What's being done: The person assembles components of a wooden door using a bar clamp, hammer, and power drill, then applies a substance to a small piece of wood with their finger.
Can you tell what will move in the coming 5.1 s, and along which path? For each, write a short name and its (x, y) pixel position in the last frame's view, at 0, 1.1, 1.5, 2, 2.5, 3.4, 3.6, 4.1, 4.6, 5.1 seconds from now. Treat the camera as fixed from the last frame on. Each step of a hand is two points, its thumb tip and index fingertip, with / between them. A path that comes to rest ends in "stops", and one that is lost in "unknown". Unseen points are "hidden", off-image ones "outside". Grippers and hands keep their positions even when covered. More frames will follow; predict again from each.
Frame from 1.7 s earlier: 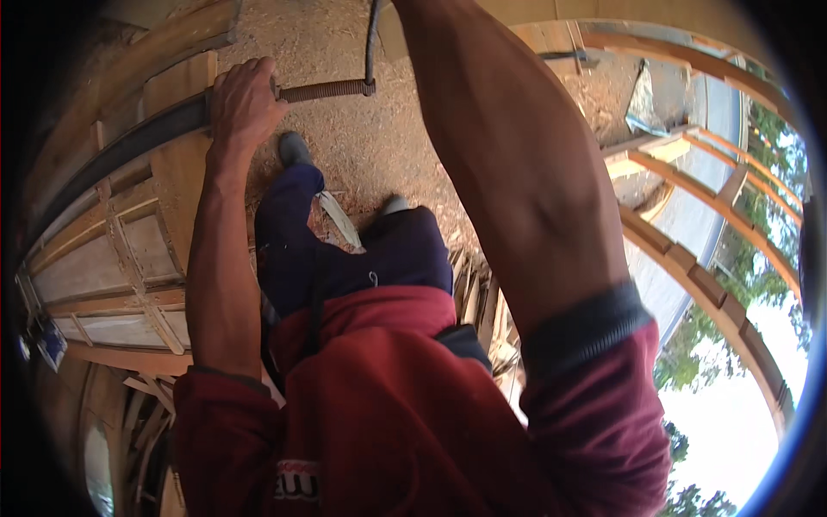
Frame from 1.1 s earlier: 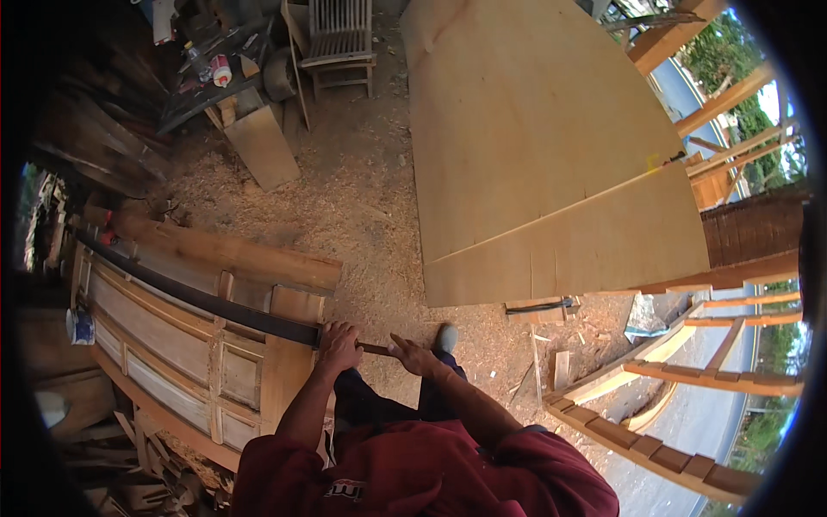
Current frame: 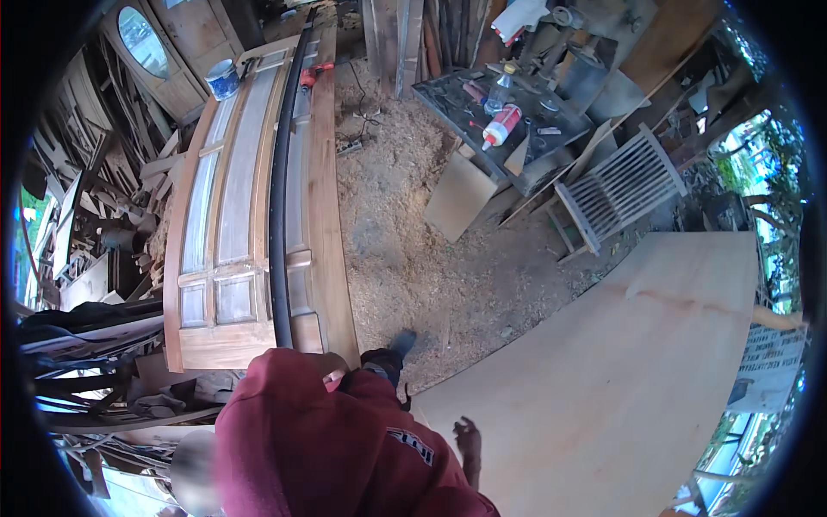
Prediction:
claw hammer: hidden (245, 68) (245, 68) (245, 68) (245, 68) (245, 68) (245, 68) (245, 78) (284, 33) (296, 39)
left hand: (345, 389)/(343, 386) (357, 302)/(356, 307) (293, 198)/(295, 204) (315, 145)/(318, 155) (281, 89)/(282, 99) (282, 74)/(268, 81) (272, 83)/(263, 89) (272, 82)/(263, 87) (273, 82)/(264, 88) (267, 86)/(253, 91)
right hand: (456, 425)/(463, 419) (369, 195)/(366, 197) (377, 152)/(385, 150) (398, 94)/(400, 95) (372, 52)/(372, 55) (301, 39)/(301, 45) (267, 56)/(264, 62) (243, 77)/(243, 80) (286, 31)/(287, 33) (299, 35)/(299, 40)

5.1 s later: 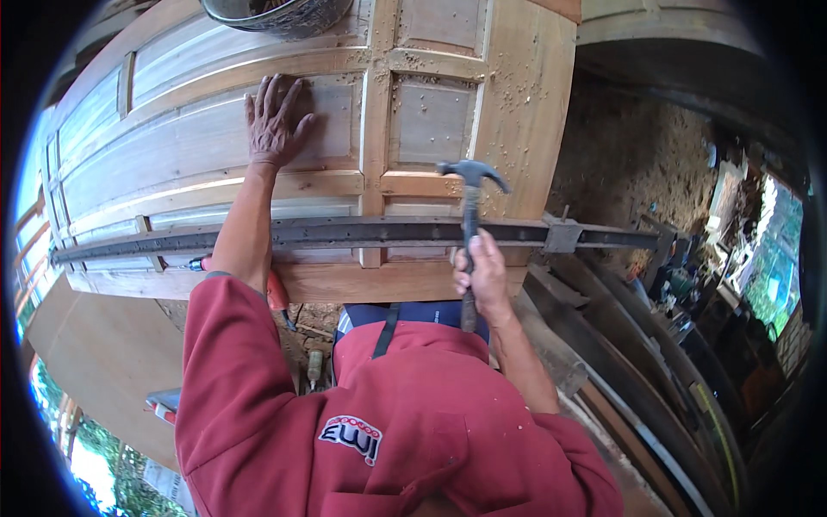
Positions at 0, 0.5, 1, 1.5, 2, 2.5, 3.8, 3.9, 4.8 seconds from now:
claw hammer: (470, 222) (447, 236) (452, 214) (450, 180) (450, 199) (495, 202) (467, 282) (465, 287) (370, 318)
left hand: (311, 116)/(298, 80) (315, 112)/(303, 79) (296, 177)/(280, 160) (293, 188)/(286, 172) (292, 186)/(285, 172) (307, 176)/(287, 161) (449, 167)/(447, 157) (453, 220)/(453, 211) (391, 354)/(398, 350)
right hand: (479, 238)/(469, 227) (456, 257)/(459, 224) (480, 222)/(455, 202) (478, 185)/(450, 166) (473, 197)/(446, 181) (511, 232)/(506, 209) (493, 303)/(489, 285) (470, 304)/(467, 284) (380, 323)/(368, 313)

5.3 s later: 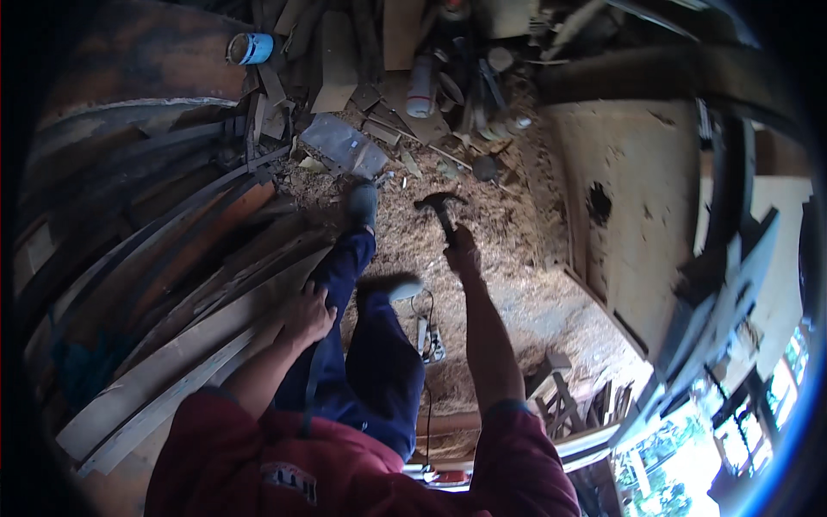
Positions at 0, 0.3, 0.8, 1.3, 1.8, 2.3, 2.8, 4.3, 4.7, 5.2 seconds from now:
claw hammer: (446, 222) (455, 158) (464, 158) (426, 224) (420, 247) (410, 244) (419, 269) (452, 307) (467, 299) (450, 307)
left hand: (334, 310)/(323, 292) (330, 310)/(322, 296) (321, 304)/(315, 289) (341, 311)/(330, 301) (359, 314)/(347, 309) (360, 319)/(349, 314) (353, 315)/(342, 309) (288, 209)/(287, 209) (286, 219)/(291, 209) (311, 197)/(312, 192)
right hand: (447, 249)/(451, 232) (460, 172)/(463, 160) (467, 169)/(470, 154) (430, 241)/(434, 228) (419, 263)/(427, 260) (418, 256)/(422, 254) (419, 287)/(423, 286) (441, 327)/(444, 324) (460, 316)/(460, 315) (442, 325)/(443, 325)

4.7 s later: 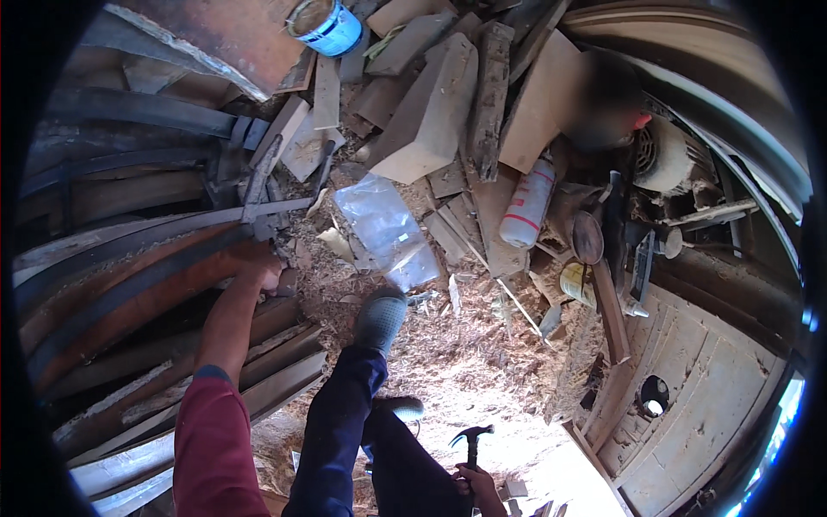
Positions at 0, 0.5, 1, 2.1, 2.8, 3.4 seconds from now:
claw hammer: (472, 452) (451, 459) (447, 487) (430, 494) outside outside
pale wooden plank with an angled end: (539, 41) (539, 41) (539, 41) (533, 10) hidden outside
left hand: (269, 287)/(280, 274) (317, 287)/(320, 277) (522, 87)/(500, 79) (480, 12)/(473, 23) unknown
right hand: (460, 470)/(458, 466) (439, 478)/(439, 475) (428, 508)/(429, 501) outside/(403, 511) outside outside

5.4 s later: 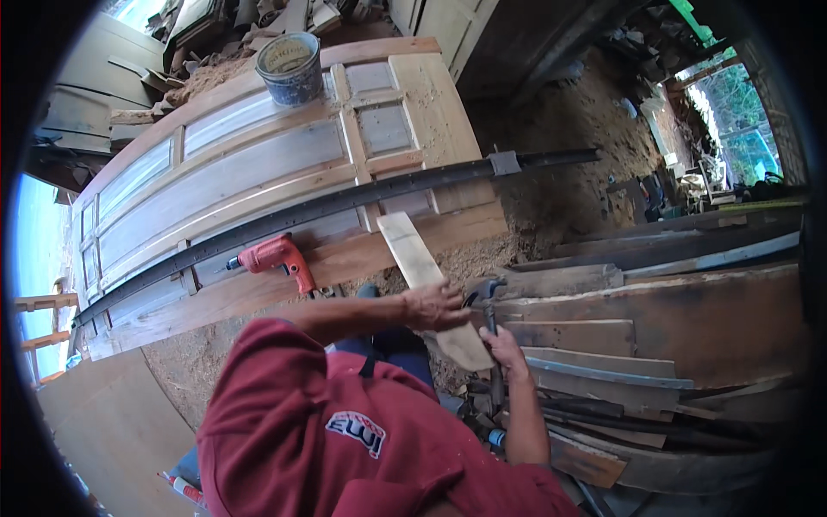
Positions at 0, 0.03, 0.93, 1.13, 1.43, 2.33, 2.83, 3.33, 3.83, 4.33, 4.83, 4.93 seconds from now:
claw hammer: (491, 321) (495, 324) (470, 332) (505, 327) (480, 298) (502, 333) (497, 405) (484, 327) (453, 313) (473, 316) (457, 335) (465, 353)
pale wooden plank with an angled end: (433, 290) (435, 289) (430, 195) (427, 202) (426, 205) (427, 209) (426, 216) (428, 214) (405, 212) (315, 263) (391, 285) (409, 299)
left hand: (446, 315)/(468, 304) (447, 312)/(469, 300) (433, 216)/(456, 188) (425, 224)/(451, 194) (422, 226)/(451, 196) (425, 229)/(452, 206) (425, 233)/(452, 212) (426, 233)/(453, 212) (409, 235)/(435, 222) (359, 296)/(370, 278) (421, 337)/(426, 329) (429, 351)/(437, 346)
right hand: (478, 329)/(479, 336) (483, 330)/(483, 339) (467, 341)/(457, 341) (489, 335)/(497, 330) (462, 315)/(470, 304) (477, 336)/(475, 329) (462, 347)/(457, 348) (465, 336)/(453, 338) (445, 341)/(439, 344) (452, 322)/(457, 320) (435, 352)/(448, 345) (443, 372)/(455, 366)

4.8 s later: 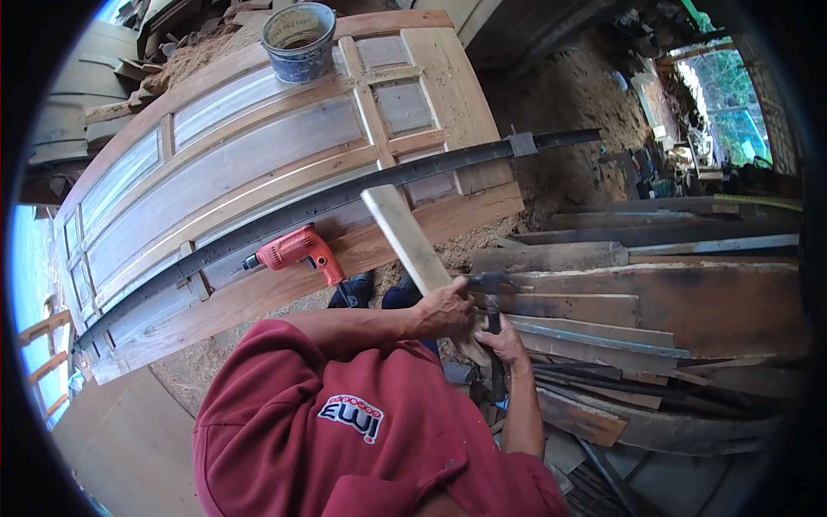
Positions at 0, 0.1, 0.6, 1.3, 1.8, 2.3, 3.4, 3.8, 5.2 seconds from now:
claw hammer: (494, 317) (498, 332) (478, 382) (479, 324) (478, 265) (444, 216) (450, 209) stops
pale wooden plank with an angled end: (425, 271) (441, 283) (457, 376) hidden hidden hidden hidden hidden hidden
left hand: (460, 321)/(463, 312) (467, 333)/(472, 327) (395, 296)/(405, 287) (371, 290)/(370, 279) (348, 323)/(342, 315) (336, 334)/(332, 327) (424, 315)/(417, 311) (416, 296)/(407, 293) (336, 290)/(336, 290)
right hand: (474, 334)/(484, 325) (480, 351)/(488, 344) (469, 395)/(475, 391) (480, 348)/(485, 346) (481, 269)/(483, 258) (452, 217)/(449, 209) (440, 136)/(438, 114) (412, 137)/(397, 116) (395, 157)/(394, 141)

